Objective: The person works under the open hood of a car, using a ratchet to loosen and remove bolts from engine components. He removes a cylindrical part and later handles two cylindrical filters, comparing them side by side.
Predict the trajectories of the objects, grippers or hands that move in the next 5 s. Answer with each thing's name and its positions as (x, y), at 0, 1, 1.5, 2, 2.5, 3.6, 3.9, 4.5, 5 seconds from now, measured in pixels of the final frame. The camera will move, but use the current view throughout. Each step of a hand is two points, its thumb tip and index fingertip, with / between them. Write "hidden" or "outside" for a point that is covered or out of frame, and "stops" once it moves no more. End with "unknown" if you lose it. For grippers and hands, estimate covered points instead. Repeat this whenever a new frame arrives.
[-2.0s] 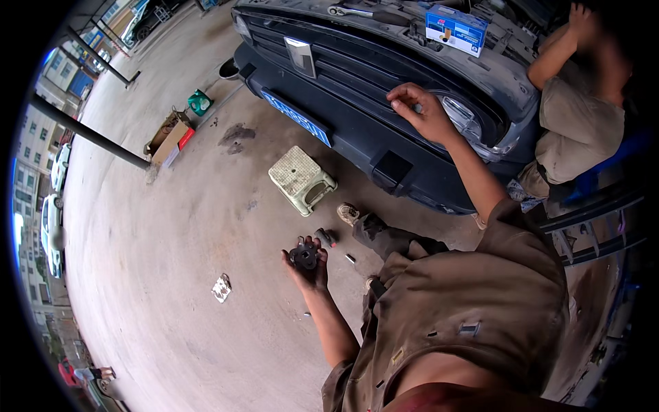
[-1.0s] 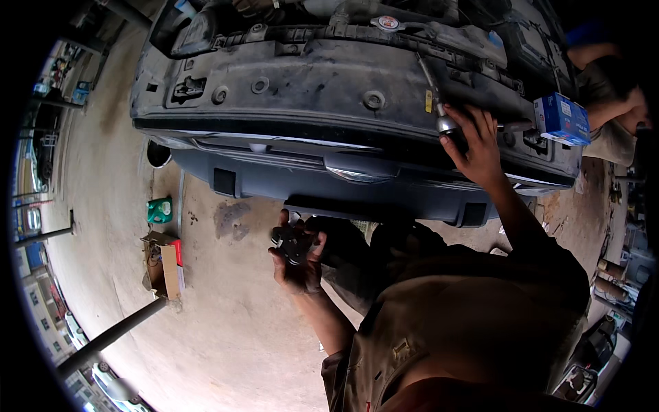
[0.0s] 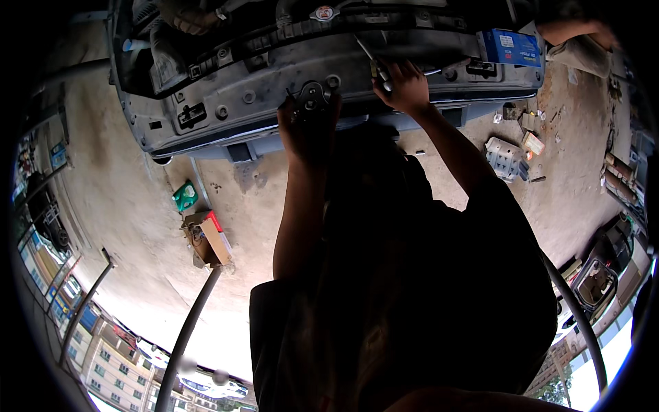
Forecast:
ratchet wrench with black grip: (412, 76) (397, 156) (375, 121) (348, 114) (353, 106) (390, 73) (380, 85) (394, 79) (394, 79)
three-jaw oil filter wrench: (311, 101) (321, 46) outside (319, 18) outside (322, 21) (328, 30) outside outside
steel socket extension bar: (369, 55) (365, 92) (368, 34) (336, 39) (314, 9) (327, 47) (321, 57) (378, 12) outside
left hand: (286, 98)/(307, 88) (300, 84)/(302, 41) outside (295, 14)/(327, 7) outside (308, 22)/(318, 12) (310, 34)/(325, 26) outside outside
right hand: (377, 77)/(380, 56) (415, 126)/(385, 102) (430, 60)/(386, 46) (366, 71)/(352, 44) (354, 54)/(344, 31) (357, 86)/(367, 53) (354, 98)/(366, 62) (364, 12)/outside outside

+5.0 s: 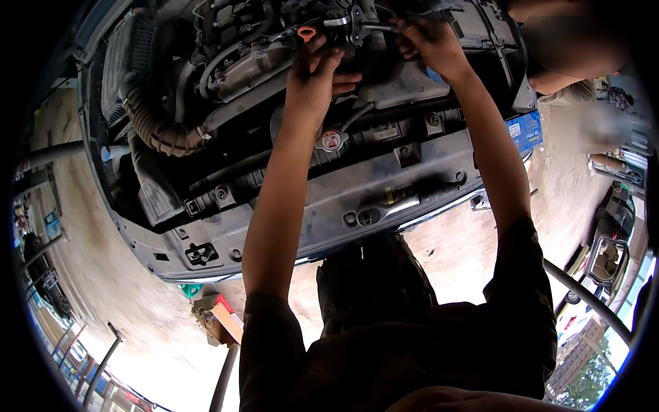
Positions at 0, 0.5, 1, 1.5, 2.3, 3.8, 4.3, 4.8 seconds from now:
three-jaw oil filter wrench: (350, 25) (336, 18) (337, 25) (331, 28) (322, 35) (326, 28) (298, 32) (305, 29)
steel socket extension bar: (383, 28) (348, 5) (347, 10) (337, 12) (322, 14) (299, 17) stops
left hand: (336, 50)/(326, 41) (262, 181)/(250, 166) (262, 186)/(259, 176) (261, 185)/(257, 172) (257, 191)/(257, 181) (303, 19)/(293, 16) (296, 28)/(285, 23) (298, 22)/(313, 18)
right hand: (400, 24)/(391, 24) (341, 7)/(341, 6) (343, 13)/(341, 5) (316, 12)/(337, 4) (319, 27)/(318, 14) (371, 14)/(371, 4) (466, 178)/(471, 166) (462, 197)/(459, 181)

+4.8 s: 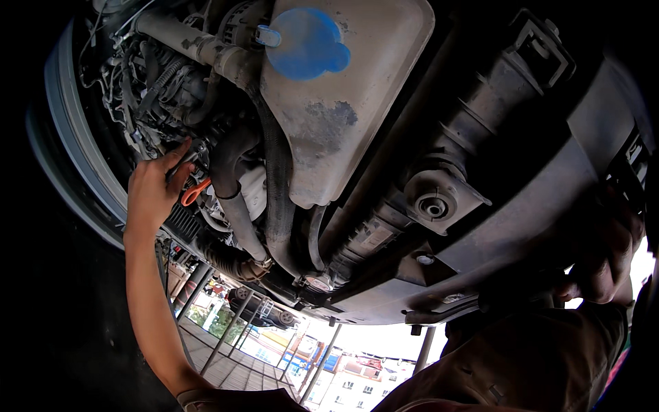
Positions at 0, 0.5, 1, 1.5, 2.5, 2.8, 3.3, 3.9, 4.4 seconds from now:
ratchet wrench with black grip: (479, 304) (479, 304) (479, 304) (479, 304) (479, 304) (475, 298) (407, 365) (143, 150) (146, 146)
three-jaw oil filter wrench: (200, 152) (205, 149) (213, 138) (220, 135) hidden hidden hidden hidden hidden
steel socket extension bar: (183, 158) (183, 159) (193, 149) (203, 140) hidden hidden hidden hidden hidden
left hand: (187, 165)/(188, 137) (199, 159)/(191, 139) (203, 146)/(198, 127) (207, 150)/(207, 137) (159, 125)/(167, 136) (153, 136)/(160, 130) (174, 141)/(169, 132) (171, 146)/(175, 139) (172, 150)/(180, 145)
right hand: (559, 299)/(575, 225) (592, 267)/(602, 211) (594, 248)/(603, 196) (596, 238)/(602, 187) (578, 252)/(587, 197) (473, 316)/(458, 306) (392, 357)/(394, 323) (141, 169)/(163, 159) (143, 175)/(146, 138)

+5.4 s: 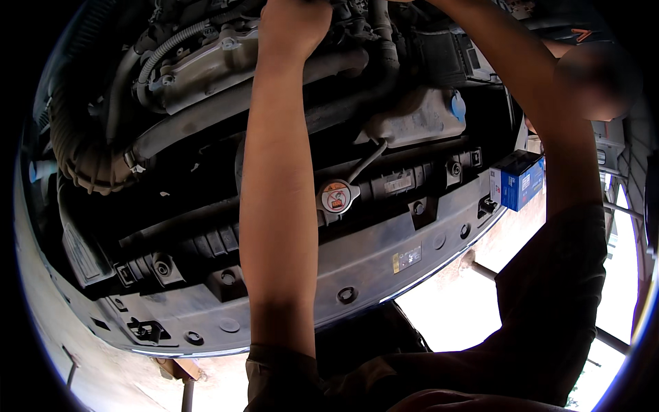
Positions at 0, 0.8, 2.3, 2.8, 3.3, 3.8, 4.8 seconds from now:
ratchet wrench with black grip: hidden hidden outside (335, 1) (369, 18) hidden hidden
left hand: (309, 1)/outside outside (322, 5)/(296, 7) outside outside outside outside
right hand: outside outside (306, 0)/outside outside (383, 48)/(392, 42) (407, 17)/(418, 12) (404, 6)/outside

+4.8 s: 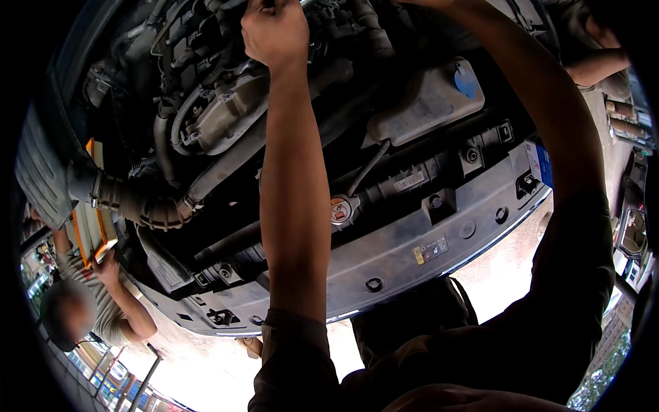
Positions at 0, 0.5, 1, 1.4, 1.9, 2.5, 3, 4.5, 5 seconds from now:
ratchet wrench with black grip: hidden (329, 11) (283, 72) (331, 29) (347, 22) (354, 20) (359, 19) (210, 44) (210, 52)
left hand: outside/(274, 0) outside outside outside/(271, 4) outside/(278, 3) outside/(275, 2) (268, 1)/(281, 11) (208, 57)/(194, 48) (215, 58)/(179, 83)
right hand: outside (378, 23)/(381, 1) (268, 125)/(294, 85) (380, 65)/(388, 44) (394, 39)/(402, 24) (399, 13)/outside (395, 43)/(406, 25) (245, 44)/(258, 26) (256, 38)/(267, 23)

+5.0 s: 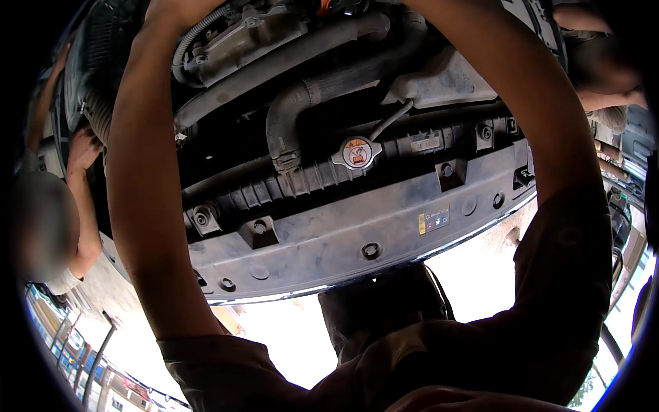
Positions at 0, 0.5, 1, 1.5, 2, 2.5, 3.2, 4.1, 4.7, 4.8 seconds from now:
ratchet wrench with black grip: outside outside outside outside (278, 3) (294, 7) outside hidden hidden hidden
left hand: outside outside outside/(221, 6) outside/(231, 12) (308, 1)/(237, 25) (309, 9)/(254, 47) outside outside outside outside

